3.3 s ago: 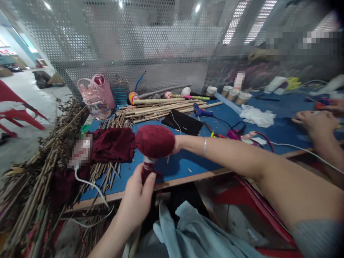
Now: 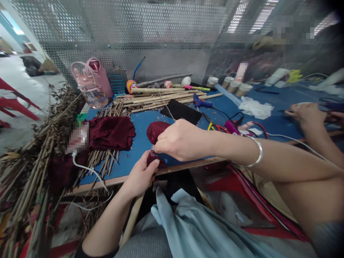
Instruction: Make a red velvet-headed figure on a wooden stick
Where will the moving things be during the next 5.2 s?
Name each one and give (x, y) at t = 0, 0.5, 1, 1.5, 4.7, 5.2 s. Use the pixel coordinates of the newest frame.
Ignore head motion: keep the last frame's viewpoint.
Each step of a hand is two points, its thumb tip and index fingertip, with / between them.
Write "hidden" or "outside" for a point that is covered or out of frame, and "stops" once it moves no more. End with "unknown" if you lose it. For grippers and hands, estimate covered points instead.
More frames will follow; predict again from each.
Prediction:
red velvet-headed wooden stick: (155, 133) (154, 131) (152, 128) (157, 131) (141, 119) (167, 134)
thin pale binding string: (155, 153) (167, 161) (163, 157) (158, 154) (175, 152) (190, 149)

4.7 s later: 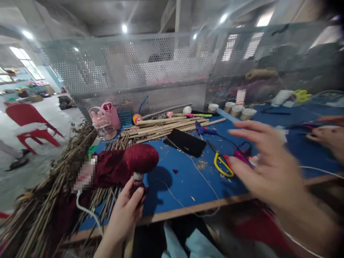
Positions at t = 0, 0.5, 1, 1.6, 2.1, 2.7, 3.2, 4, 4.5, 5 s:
red velvet-headed wooden stick: (141, 159) (163, 181) (170, 179) (157, 169) (159, 173) (175, 197) (160, 179) (162, 178) (165, 191) (160, 181)
thin pale binding string: (175, 197) (191, 195) (208, 192) (166, 192) (160, 201) (161, 203) (176, 206) (164, 210) (156, 212) (160, 215)
left hand: (145, 186)/(139, 177) (164, 227)/(161, 206) (162, 220)/(166, 205) (155, 199)/(156, 192) (158, 201)/(154, 200) (166, 213)/(163, 212) (152, 214)/(152, 210) (166, 225)/(172, 221) (156, 225)/(158, 221) (160, 210)/(159, 206)

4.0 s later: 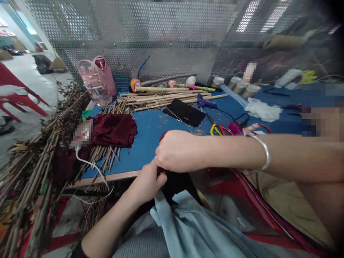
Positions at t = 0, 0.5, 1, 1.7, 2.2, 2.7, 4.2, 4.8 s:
red velvet-headed wooden stick: (163, 138) (167, 145) (161, 140) (186, 155) (183, 153) (187, 155) (193, 145) (145, 122)
thin pale binding string: (164, 161) (156, 162) (160, 165) (163, 157) (166, 152) (162, 156) (167, 148) (149, 146)
left hand: (164, 173)/(169, 170) (158, 169)/(158, 168) (160, 162)/(158, 160) (172, 178)/(174, 166) (172, 173)/(175, 166) (172, 175)/(177, 169) (177, 168)/(180, 158) (147, 145)/(144, 139)
right hand: (163, 160)/(166, 162) (155, 149)/(155, 149) (164, 168)/(165, 171) (157, 148)/(156, 147) (161, 142)/(160, 142) (157, 148)/(156, 149) (161, 139)/(160, 141) (154, 153)/(157, 158)

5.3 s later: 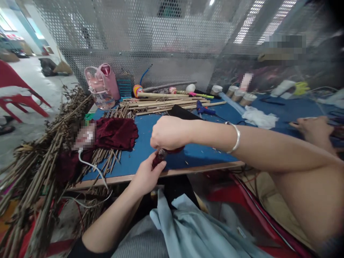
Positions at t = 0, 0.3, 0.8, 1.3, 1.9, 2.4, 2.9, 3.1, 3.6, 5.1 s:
red velvet-headed wooden stick: (172, 150) (183, 151) (146, 126) (154, 132) (152, 132) (151, 131) (168, 147) (170, 148) (177, 162) (177, 158)
thin pale binding string: (161, 152) (162, 155) (151, 141) (155, 150) (153, 152) (152, 153) (158, 164) (164, 166) (161, 163) (166, 163)
left hand: (166, 161)/(165, 152) (171, 172)/(170, 159) (140, 147)/(143, 147) (153, 148)/(150, 148) (154, 150)/(150, 150) (153, 151)/(150, 149) (162, 166)/(160, 155) (164, 172)/(165, 163) (167, 182)/(167, 171) (171, 173)/(167, 165)
right hand: (159, 144)/(160, 146) (157, 148)/(156, 147) (155, 139)/(166, 149) (158, 150)/(168, 160) (153, 153)/(162, 161) (153, 155)/(162, 163) (160, 169)/(169, 176) (171, 173)/(174, 172) (157, 155)/(156, 155) (155, 151)/(156, 152)

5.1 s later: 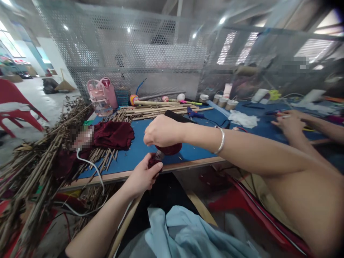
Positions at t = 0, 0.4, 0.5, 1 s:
red velvet-headed wooden stick: (169, 149) (161, 137) (150, 132) (156, 135)
thin pale binding string: (159, 153) (148, 149) (147, 148) (152, 150)
left hand: (164, 162)/(161, 158) (158, 163)/(153, 154) (151, 155)/(146, 149) (158, 157)/(154, 155)

